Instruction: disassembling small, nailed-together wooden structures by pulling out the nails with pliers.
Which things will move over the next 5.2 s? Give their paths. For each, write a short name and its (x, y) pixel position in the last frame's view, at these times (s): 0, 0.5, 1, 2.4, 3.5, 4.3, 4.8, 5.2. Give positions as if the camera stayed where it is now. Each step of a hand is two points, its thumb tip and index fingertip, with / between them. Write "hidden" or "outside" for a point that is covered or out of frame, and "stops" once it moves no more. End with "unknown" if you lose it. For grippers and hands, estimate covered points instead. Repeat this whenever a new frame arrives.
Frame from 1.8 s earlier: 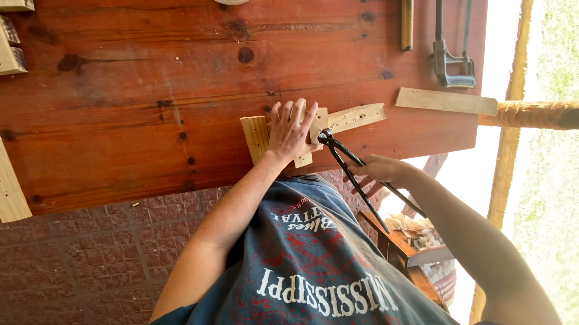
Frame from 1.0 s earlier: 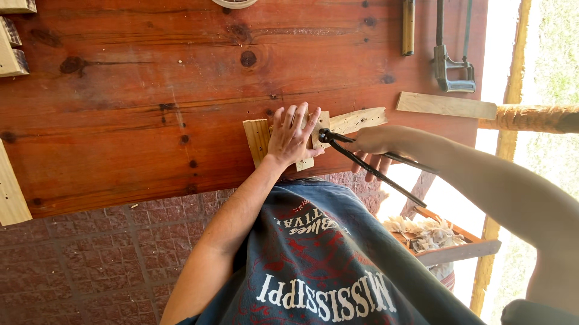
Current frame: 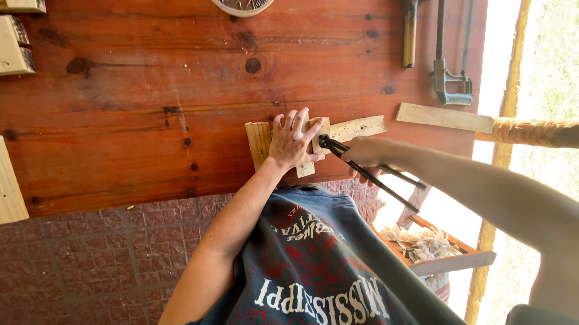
black long-handled pincers: (365, 164) (363, 163) (360, 154) (353, 156) (362, 132) (368, 151) (364, 163) (361, 168)
right hand: (343, 158)/(346, 162) (344, 153)/(348, 161) (334, 148)/(340, 153) (328, 149)/(335, 155) (330, 137)/(339, 140) (340, 143)/(345, 149) (341, 149)/(343, 158) (342, 155)/(347, 165)

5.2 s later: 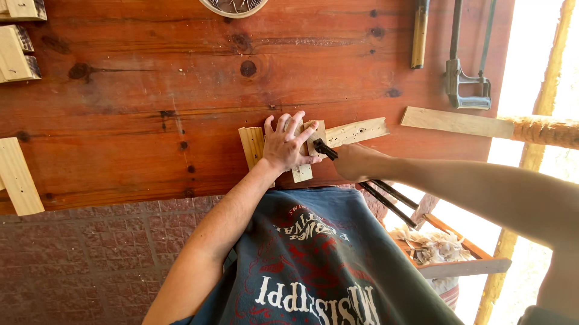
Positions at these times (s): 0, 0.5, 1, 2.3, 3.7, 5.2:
black long-handled pincers: (360, 177) (359, 188) (360, 182) (372, 174) (359, 164) (372, 178)
small wooden block: (316, 138) (317, 138) (317, 140) (319, 142) (318, 137) (318, 124)
long wooden slat with nailed crosspieces: (311, 141) (314, 140) (314, 143) (313, 145) (314, 140) (317, 152)
left hand: (319, 159)/(316, 127) (319, 159)/(315, 126) (319, 159)/(316, 126) (323, 159)/(318, 125) (320, 157)/(319, 123) (311, 148)/(298, 112)
right hand: (341, 162)/(346, 172) (339, 164)/(337, 175) (341, 165)/(346, 174) (344, 164)/(344, 170) (341, 155)/(342, 160) (352, 169)/(345, 160)

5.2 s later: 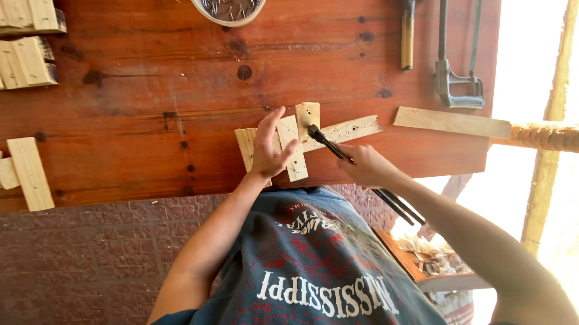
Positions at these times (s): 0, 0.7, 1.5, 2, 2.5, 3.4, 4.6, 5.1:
black long-handled pincers: (362, 172) (335, 193) (320, 200) (320, 186) (325, 183) (325, 192) (321, 192) (314, 186)
small wooden block: (308, 121) (283, 156) (282, 141) (276, 122) (288, 124) (282, 125) (275, 124) (266, 121)
left hand: (301, 143)/(289, 109) (263, 152)/(305, 154) (290, 146)/(290, 144) (281, 118)/(288, 133) (295, 118)/(299, 135) (287, 122)/(289, 132) (278, 123)/(284, 124) (268, 117)/(276, 123)
right hand: (342, 163)/(337, 156) (323, 188)/(312, 167) (301, 185)/(296, 189) (301, 177)/(304, 184) (308, 176)/(309, 176) (304, 172)/(301, 182) (296, 171)/(292, 179) (292, 169)/(292, 171)

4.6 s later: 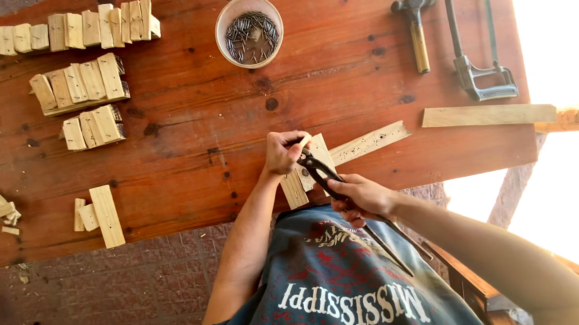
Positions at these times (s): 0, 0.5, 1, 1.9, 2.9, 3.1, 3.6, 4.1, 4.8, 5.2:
black long-handled pincers: (355, 200) (348, 196) (348, 203) (336, 192) (340, 199) (347, 185) (347, 184) (345, 184) (341, 184) (344, 195)
small wooden block: (302, 143) (294, 141) (295, 148) (282, 139) (293, 131) (293, 133) (291, 133) (287, 134) (285, 121) (290, 136)
left hand: (305, 141)/(311, 142) (295, 137)/(303, 142) (297, 141)/(304, 145) (283, 136)/(293, 149) (295, 123)/(298, 141) (299, 126)/(304, 146) (294, 127)/(298, 144) (288, 122)/(294, 139) (288, 125)/(292, 141) (291, 129)/(294, 148)
right hand: (328, 183)/(325, 191) (324, 182)/(324, 184) (323, 183)/(326, 195) (316, 187)/(322, 194) (320, 180)/(320, 190) (333, 185)/(336, 179) (332, 183)/(329, 162) (330, 181)/(327, 157) (321, 179)/(326, 189) (326, 181)/(325, 192)

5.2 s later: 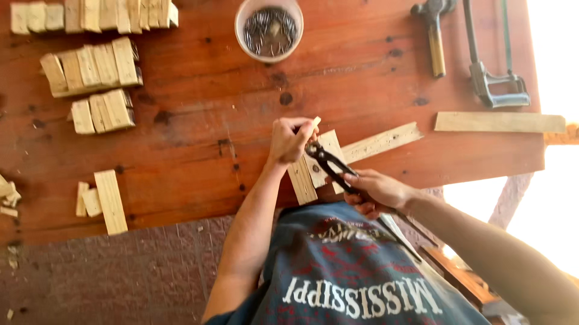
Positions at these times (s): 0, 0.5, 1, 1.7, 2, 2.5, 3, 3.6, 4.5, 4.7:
black long-handled pincers: (362, 190) (359, 183) (392, 180) (366, 186) (357, 178) (348, 190) (331, 191) (272, 187) (191, 211) (192, 212)
small wooden block: (313, 125) (307, 114) (216, 128) (308, 155) (302, 145) (265, 76) (251, 158) (178, 213) (106, 195) (106, 196)
left hand: (316, 118)/(316, 138) (312, 116)/(311, 137) (190, 111)/(229, 118) (292, 132)/(331, 136) (277, 120)/(321, 120) (234, 54)/(269, 45) (228, 144)/(245, 134) (166, 211)/(176, 207) (110, 192)/(85, 189) (107, 191)/(87, 187)
right hand: (344, 174)/(342, 185) (340, 177)/(339, 182) (383, 177)/(388, 191) (356, 179)/(346, 178) (345, 168)/(338, 165) (338, 178)/(334, 187) (317, 188)/(324, 194) (264, 191)/(265, 195) (187, 217)/(197, 223) (185, 216)/(205, 233)

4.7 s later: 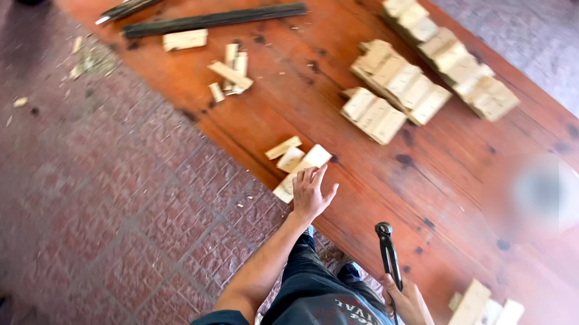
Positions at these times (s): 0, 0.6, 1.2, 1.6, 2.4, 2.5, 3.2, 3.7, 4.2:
black long-handled pincers: (394, 275) outside outside outside outside outside outside outside outside
long wooden slat with nailed crosspieces: (496, 317) (496, 317) outside outside outside stops
left hand: (336, 184)/(324, 165) (476, 318)/(476, 304) outside/(521, 323) outside/(520, 321) outside/(526, 319) outside/(525, 318) outside/(527, 320) outside/(527, 319) outside/(529, 320)
right hand: (386, 272)/(389, 302) outside outside outside outside outside outside outside outside

